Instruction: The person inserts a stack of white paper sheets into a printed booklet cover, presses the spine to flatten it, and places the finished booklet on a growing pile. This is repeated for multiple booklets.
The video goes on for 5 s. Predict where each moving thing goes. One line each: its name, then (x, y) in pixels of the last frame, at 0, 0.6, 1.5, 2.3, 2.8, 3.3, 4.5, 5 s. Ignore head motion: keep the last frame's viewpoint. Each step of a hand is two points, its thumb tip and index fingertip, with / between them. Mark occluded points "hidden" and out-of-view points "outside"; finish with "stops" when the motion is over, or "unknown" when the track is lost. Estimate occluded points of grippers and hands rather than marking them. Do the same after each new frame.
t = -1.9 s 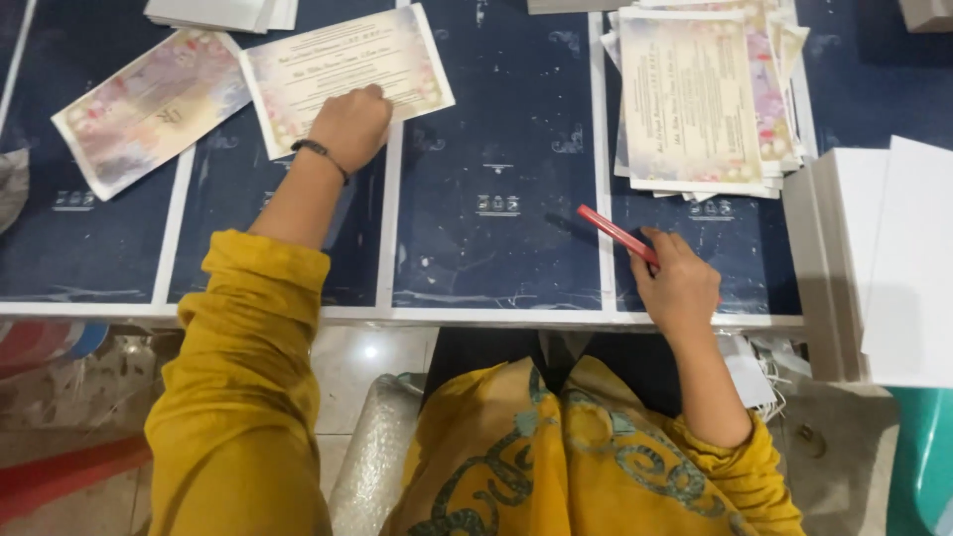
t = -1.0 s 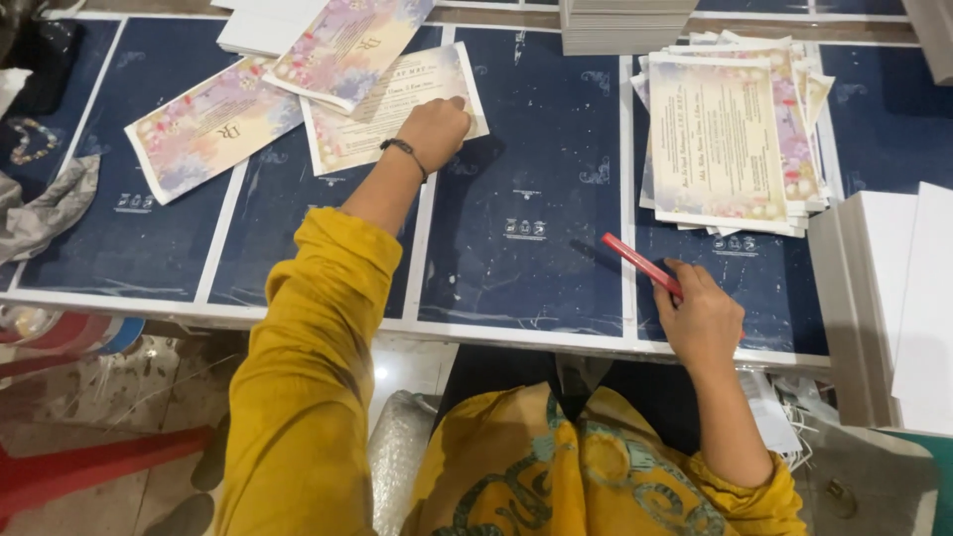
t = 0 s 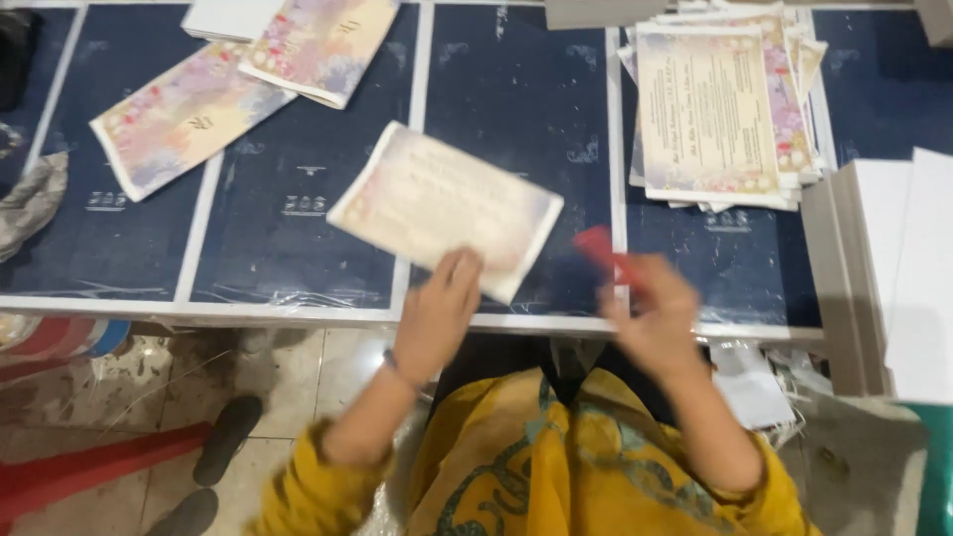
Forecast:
red utility knife: (610, 259) (497, 299) (660, 310) outside (884, 263) (765, 276) (655, 238) (642, 242)
floral printed booklet cover: (447, 208) (434, 261) (521, 279) (505, 277) (520, 269) (467, 261) (495, 256) (503, 258)
floral printed booklet cover: hidden hidden (422, 86) (450, 75) stops
white paper insert: (923, 275) (923, 275) (923, 275) (923, 275) (776, 269) (630, 262) (574, 261) (574, 262)
left hand: (476, 279)/(479, 259) (436, 325)/(374, 285) (396, 113)/(389, 107) (360, 299)/(351, 289) (464, 322)/(457, 306) (548, 334)/(534, 296) (513, 333)/(512, 295) (517, 374)/(528, 360)
right hand: (602, 291)/(607, 282) (522, 294)/(532, 289) (652, 353)/(659, 339) (921, 284)/outside unknown

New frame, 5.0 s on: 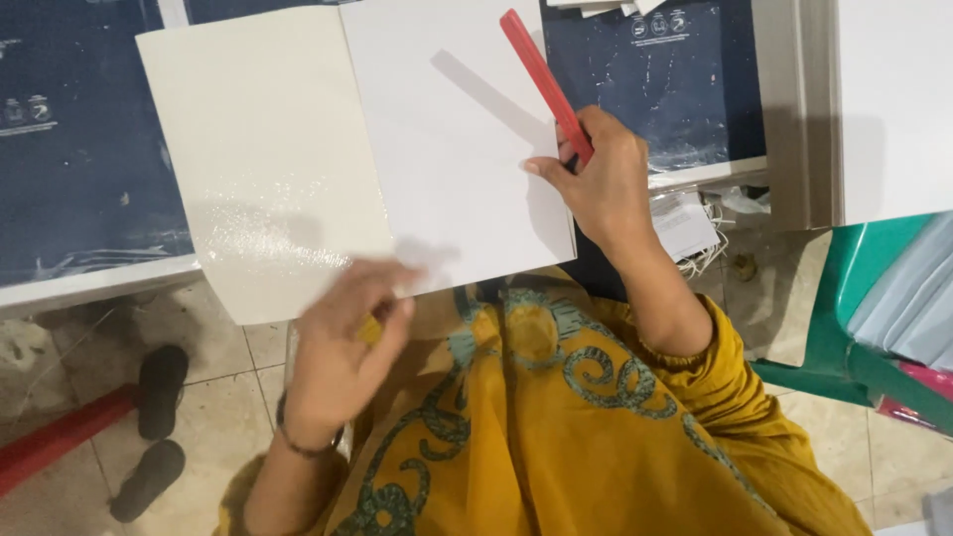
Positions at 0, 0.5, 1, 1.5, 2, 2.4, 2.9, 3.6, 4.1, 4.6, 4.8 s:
red utility knife: (548, 89) (502, 71) (510, 160) (511, 156) (525, 71) outside outside (597, 78) outside (612, 31) (559, 77)
floral printed booklet cover: (362, 149) (313, 124) (431, 113) (432, 111) (406, 91) (407, 94) (400, 88) (455, 56) outside outside outside
left hand: (411, 302)/(422, 282) (365, 217)/(343, 150) (486, 195)/(453, 124) (489, 192)/(457, 130) (519, 264)/(526, 187) (509, 278)/(526, 227) (420, 262)/(372, 186) (423, 255)/(367, 189) (24, 15)/outside outside outside
right hand: (531, 165)/(559, 145) (506, 149)/(533, 127) (519, 219)/(523, 155) (519, 215)/(524, 155) (552, 107)/(517, 87) outside outside (548, 144)/(566, 110) outside (563, 107)/(577, 75) (530, 146)/(515, 107)

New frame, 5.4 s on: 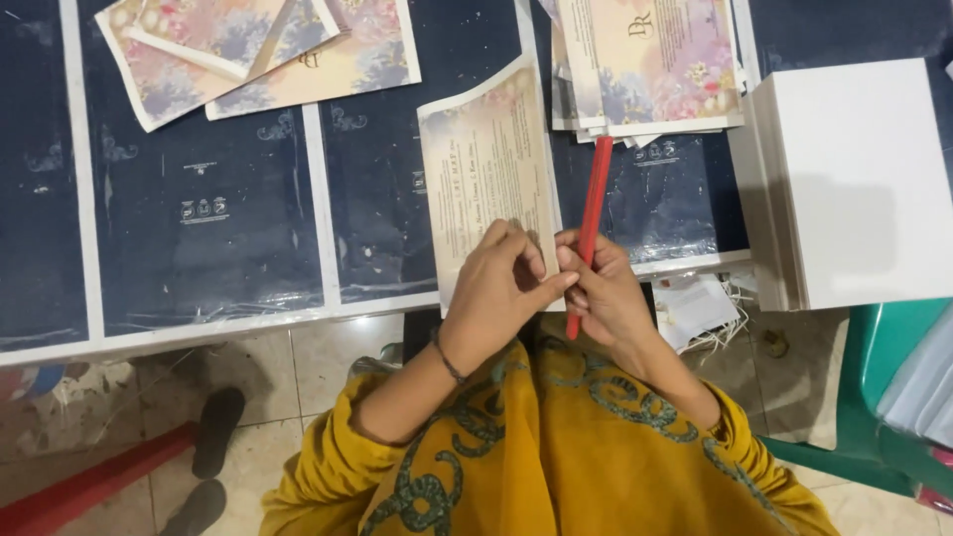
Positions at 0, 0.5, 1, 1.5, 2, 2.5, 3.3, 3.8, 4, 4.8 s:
red utility knife: (590, 235) (589, 238) (592, 201) (800, 145) outside outside (611, 186) (602, 191) (598, 189) (540, 187)
floral printed booklet cover: (488, 194) (496, 198) (459, 209) (423, 225) (423, 225) (423, 225) (384, 223) (382, 222) (396, 222) (397, 215)
white paper insert: (864, 182) (864, 182) (864, 182) (864, 182) (856, 186) (891, 175) (490, 207) stops
left hand: (576, 282)/(537, 275) (544, 280)/(536, 264) (336, 289)/(332, 267) (293, 311)/(277, 312) (310, 291)/(301, 290) (336, 287)/(328, 281) (435, 294)/(437, 270) (437, 302)/(434, 271) (436, 305)/(435, 268) (420, 288)/(418, 268)
right hand: (561, 248)/(558, 245) (560, 270)/(562, 249) (584, 262)/(599, 216) (743, 202)/(785, 193) (887, 194)/outside (916, 218)/(943, 201) (558, 228)/(579, 228) (557, 232)/(571, 218) (558, 235)/(582, 218) (539, 235)/(563, 224)

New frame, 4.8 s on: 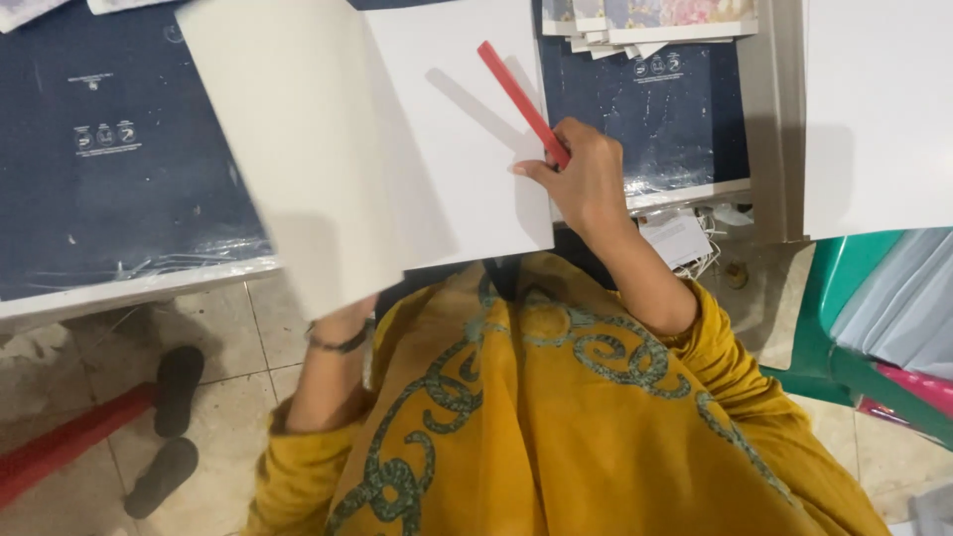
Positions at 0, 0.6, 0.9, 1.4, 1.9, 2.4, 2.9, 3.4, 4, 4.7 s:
red utility knife: (524, 107) (523, 169) (472, 165) (396, 127) (582, 121) (688, 9) outside (614, 114) (556, 173) (546, 142)
floral printed booklet cover: (357, 141) (460, 128) (460, 135) (458, 139) (474, 140) (554, 103) outside outside stops
floral printed booklet cover: outside outside outside outside outside outside outside (440, 5) (436, 132) (453, 144)
left hand: (391, 230)/(388, 205) (510, 225)/(496, 161) (529, 289)/(535, 255) (476, 276)/(473, 253) (458, 263)/(425, 207) (349, 62)/(362, 39) outside (366, 102)/(391, 91) (514, 212)/(494, 209) (501, 222)/(490, 221)
right hand: (522, 165)/(550, 153) (532, 220)/(532, 165) (514, 169)/(509, 145) (437, 95)/(462, 86) (545, 164)/(558, 152) (631, 117)/(639, 105) outside (624, 96)/(565, 108) (522, 205)/(514, 191) (540, 211)/(534, 196)

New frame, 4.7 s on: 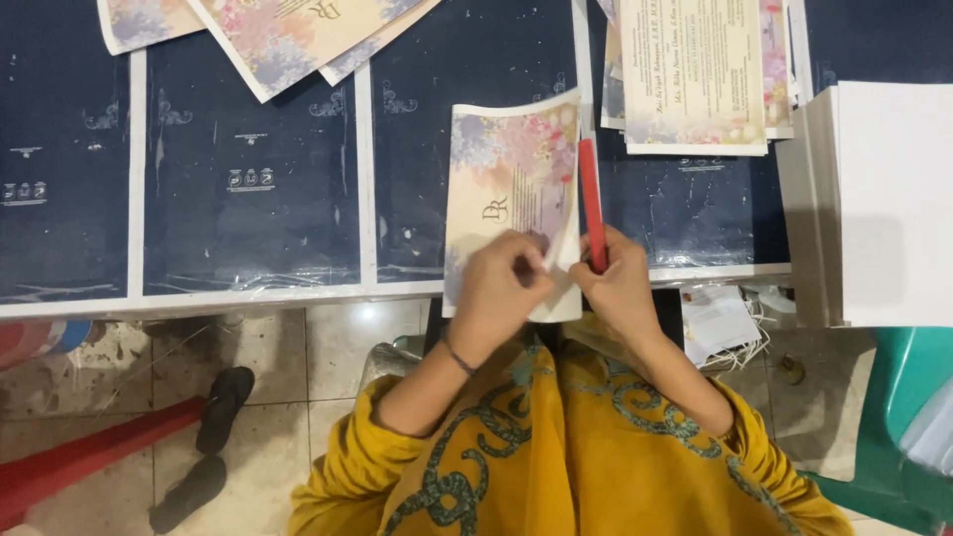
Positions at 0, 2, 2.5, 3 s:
red utility knife: (593, 211) hidden outside hidden
floral printed booklet cover: (512, 205) (456, 211) stops
white paper insert: (898, 201) (881, 185) (890, 199) hidden
left hand: (546, 273)/(537, 271) outside (613, 15)/outside (455, 244)/(465, 226)
right hand: (583, 271)/(578, 257) (894, 197)/outside (918, 207)/outside unknown

